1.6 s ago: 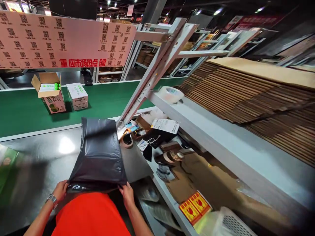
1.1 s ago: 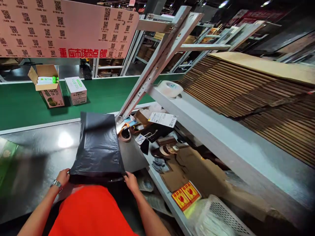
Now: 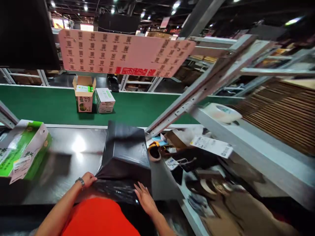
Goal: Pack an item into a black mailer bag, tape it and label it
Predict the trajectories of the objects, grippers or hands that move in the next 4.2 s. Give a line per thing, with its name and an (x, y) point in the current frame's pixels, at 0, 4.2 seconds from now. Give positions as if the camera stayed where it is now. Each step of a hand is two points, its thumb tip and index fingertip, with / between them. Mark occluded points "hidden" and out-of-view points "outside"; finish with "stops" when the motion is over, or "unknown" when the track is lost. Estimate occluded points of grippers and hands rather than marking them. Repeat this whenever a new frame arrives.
left hand: (98, 178)/(91, 182) (133, 181)/(142, 180)
right hand: (132, 188)/(131, 186) (160, 184)/(162, 192)

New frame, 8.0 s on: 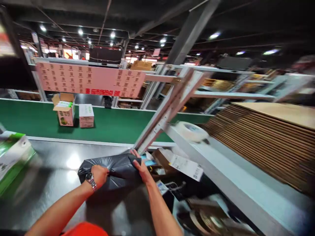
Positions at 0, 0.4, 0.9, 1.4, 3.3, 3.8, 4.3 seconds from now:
green and white carton with label: (12, 152) (12, 152) (12, 152) (12, 152) outside outside outside
left hand: (107, 172)/(108, 174) (110, 176)/(110, 177) (88, 191)/(72, 161) (102, 184)/(99, 173) outside outside outside
right hand: (133, 158)/(132, 150) (117, 170)/(115, 161) (117, 170)/(115, 162) (119, 170)/(116, 168) unknown

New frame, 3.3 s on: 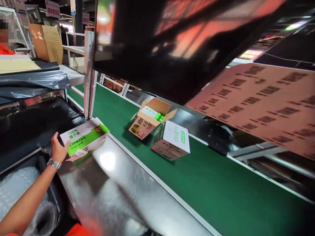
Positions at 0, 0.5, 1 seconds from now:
green and white carton with label: (85, 139) (85, 140) (78, 131)
left hand: (72, 142)/(61, 133) (71, 142)/(66, 140) (72, 135)/(66, 133)

